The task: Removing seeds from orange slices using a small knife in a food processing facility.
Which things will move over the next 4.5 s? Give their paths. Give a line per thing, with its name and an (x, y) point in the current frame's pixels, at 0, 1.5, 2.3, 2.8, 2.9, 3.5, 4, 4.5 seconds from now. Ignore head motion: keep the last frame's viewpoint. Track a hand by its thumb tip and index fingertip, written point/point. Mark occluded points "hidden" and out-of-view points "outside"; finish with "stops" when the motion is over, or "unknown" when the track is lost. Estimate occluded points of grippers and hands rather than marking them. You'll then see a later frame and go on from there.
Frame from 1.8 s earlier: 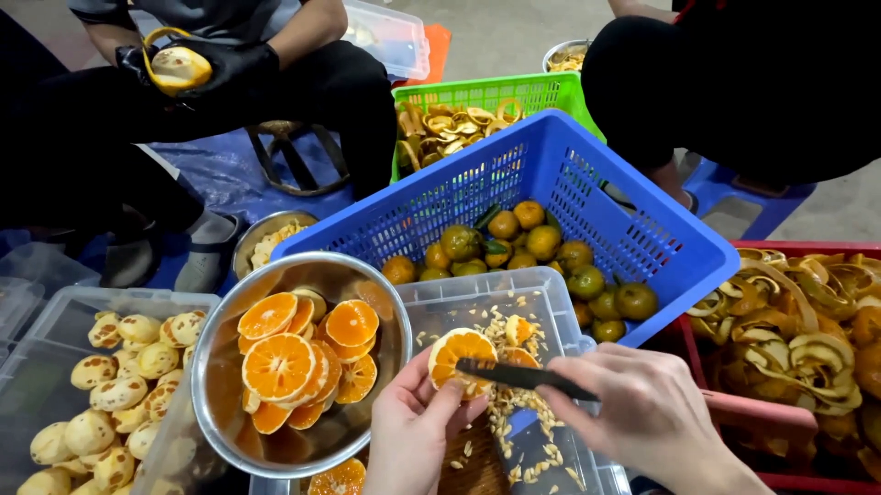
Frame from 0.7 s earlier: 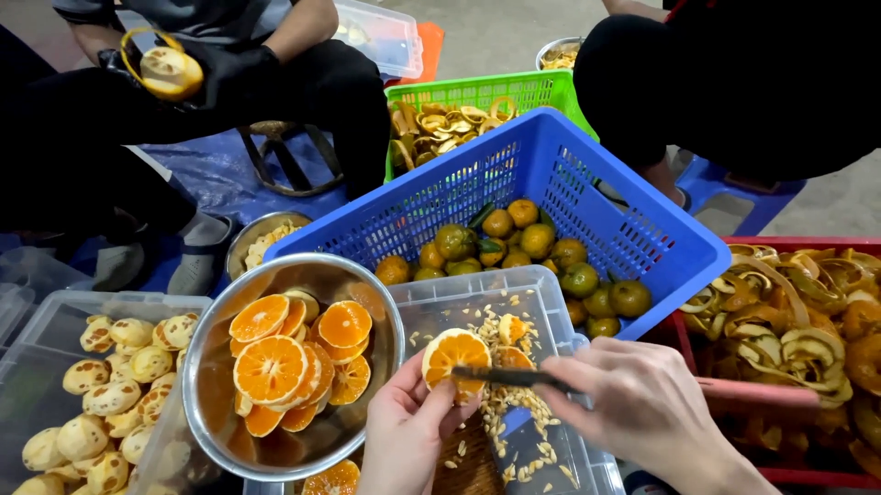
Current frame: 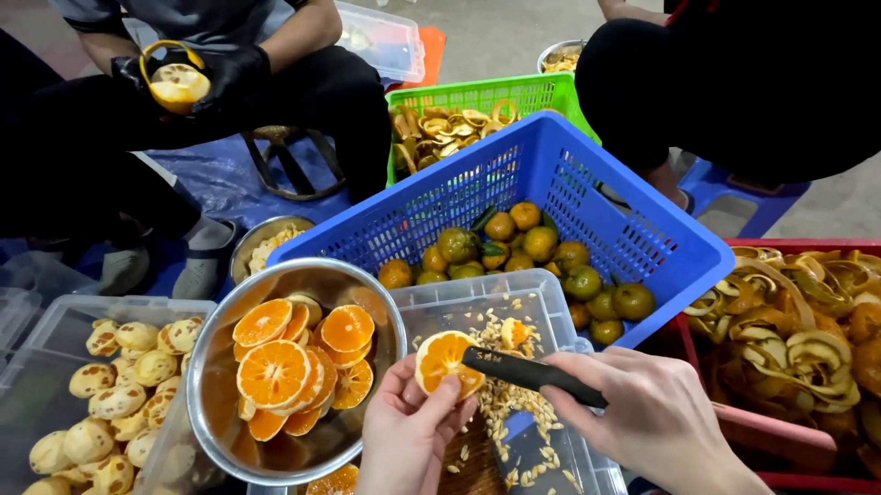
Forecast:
knife with dark blade and pink handle: (633, 400) (643, 394) (622, 401) (634, 399) (636, 398) (617, 411) (625, 388) (618, 391)
peeled orange slice: (450, 364) (446, 366) (448, 367) (453, 365) (452, 363) (476, 365) (461, 365) (461, 362)
left hand: (454, 378)/(434, 361) (451, 374)/(442, 354) (448, 373)/(436, 373) (455, 380)/(444, 365) (450, 375)/(440, 364) (459, 401)/(475, 392) (463, 380)/(452, 338) (453, 365)/(460, 345)
right hand: (557, 386)/(547, 367) (564, 385)/(556, 373) (555, 371)/(559, 354) (562, 381)/(568, 346) (567, 381)/(572, 346) (538, 403)/(532, 393) (563, 372)/(572, 341) (554, 372)/(564, 347)

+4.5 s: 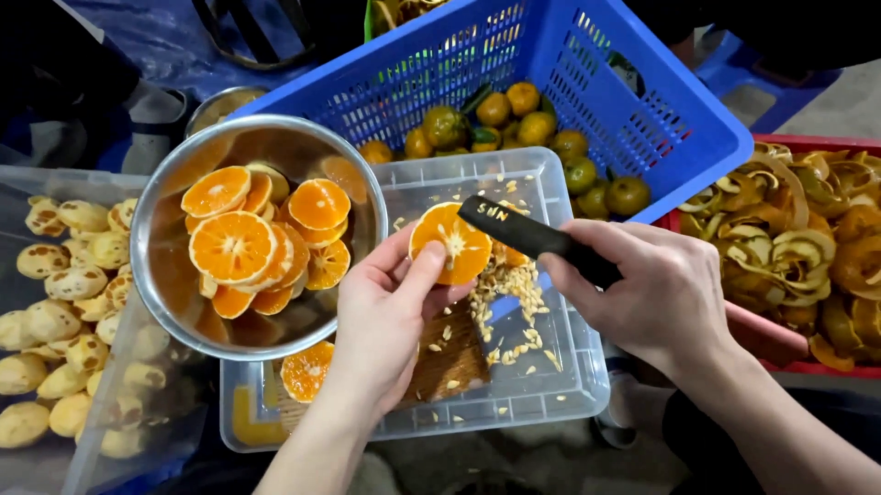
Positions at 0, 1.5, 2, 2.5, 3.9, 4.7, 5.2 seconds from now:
knife with dark blade and pink handle: (622, 278) (662, 285) (656, 281) (651, 288) (653, 282) (670, 278) (677, 284)
peeled orange slice: (450, 243) (452, 257) (453, 255) (459, 258) (458, 258) (460, 267) (458, 276)
left hand: (441, 246)/(449, 226) (450, 252)/(454, 219) (449, 258)/(449, 221) (446, 255)/(445, 216) (457, 258)/(449, 216) (455, 265)/(454, 231) (457, 272)/(451, 234)
right hand: (553, 257)/(566, 230) (571, 258)/(578, 251) (577, 258)/(584, 244) (556, 280)/(564, 276) (565, 260)/(575, 251) (575, 258)/(578, 251) (572, 283)/(578, 281)

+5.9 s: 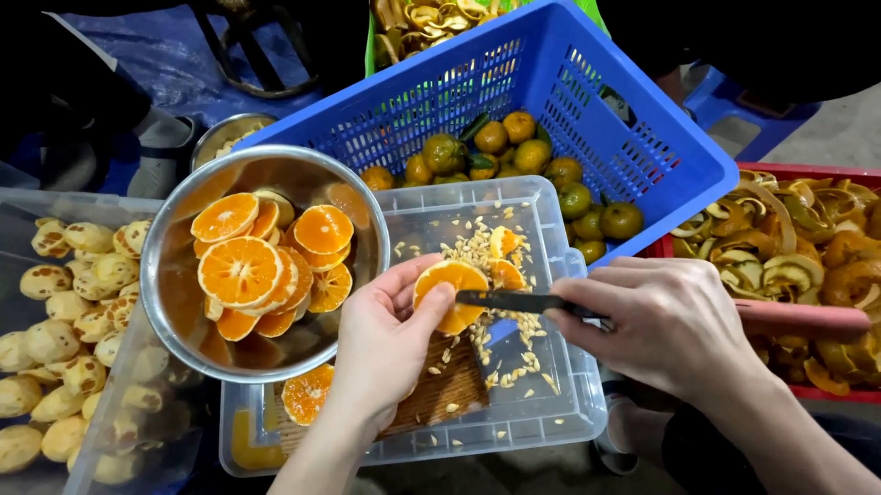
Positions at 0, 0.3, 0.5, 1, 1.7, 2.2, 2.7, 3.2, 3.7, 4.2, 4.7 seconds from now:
knife with dark blade and pink handle: (650, 311) (648, 299) (642, 307) (641, 302) (641, 311) (635, 306) (641, 308) (639, 309) (643, 299) (666, 320) (648, 335)
peeled orange slice: (450, 296) (449, 280) (456, 280) (462, 292) (454, 274) (464, 296) (455, 302) (457, 303) (455, 294) (436, 283) (400, 367)
left hand: (451, 289)/(441, 259) (441, 281)/(443, 248) (444, 285)/(437, 251) (447, 283)/(451, 255) (449, 290)/(442, 251) (455, 290)/(459, 259) (456, 295)/(450, 264) (451, 286)/(457, 267) (442, 281)/(451, 261) (429, 276)/(433, 259) (401, 360)/(408, 340)
right hand: (553, 304)/(565, 306) (571, 286)/(581, 269) (561, 294)/(563, 278) (557, 286)/(565, 279) (556, 305)/(564, 301) (557, 291)/(558, 280) (555, 281)/(563, 280) (556, 295)/(562, 293) (568, 288)/(579, 265) (578, 305)/(575, 287) (555, 328)/(553, 300)

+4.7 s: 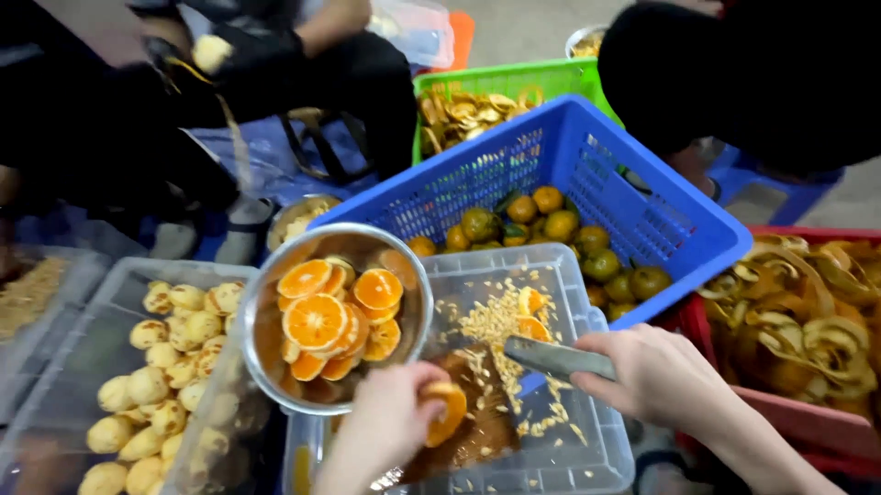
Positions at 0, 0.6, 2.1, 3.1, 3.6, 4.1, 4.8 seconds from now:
knife with dark blade and pink handle: (668, 385) (613, 364) (567, 403) (646, 360) (648, 358) (638, 362) (653, 359)
peeled orange slice: (362, 432) (362, 432) (387, 416) (471, 372) (475, 368) (486, 370) (476, 363)
left hand: (441, 403)/(447, 386) (514, 416)/(524, 392) (399, 415)/(378, 397) (448, 355)/(468, 354) (451, 350)/(479, 356) (461, 348)/(489, 363) (445, 346)/(465, 342)
right hand: (579, 378)/(577, 353) (565, 372)/(568, 355) (500, 402)/(491, 386) (557, 360)/(552, 356) (561, 364)/(562, 363) (557, 378)/(560, 378) (573, 357)/(561, 348)

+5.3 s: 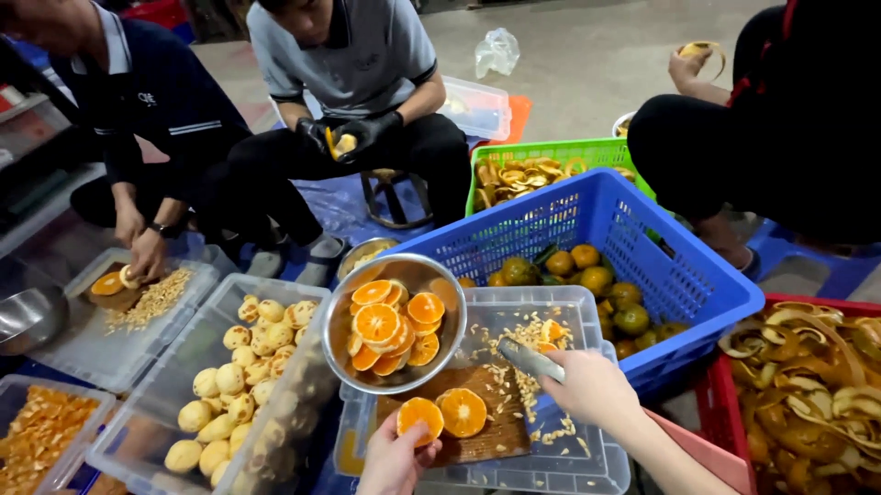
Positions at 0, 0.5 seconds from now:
knife with dark blade and pink handle: (613, 410) (627, 398)
peeled orange slice: (420, 421) (383, 326)
left hand: (426, 421)/(421, 409) (382, 354)/(377, 314)
right hand: (545, 375)/(558, 385) (556, 367)/(560, 346)

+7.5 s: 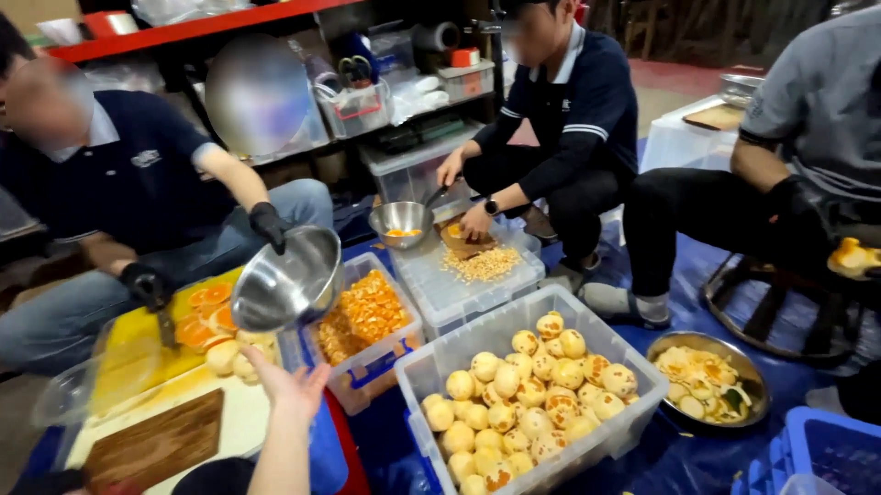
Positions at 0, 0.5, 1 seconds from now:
stainless steel bowl: (286, 279) (475, 373) outside

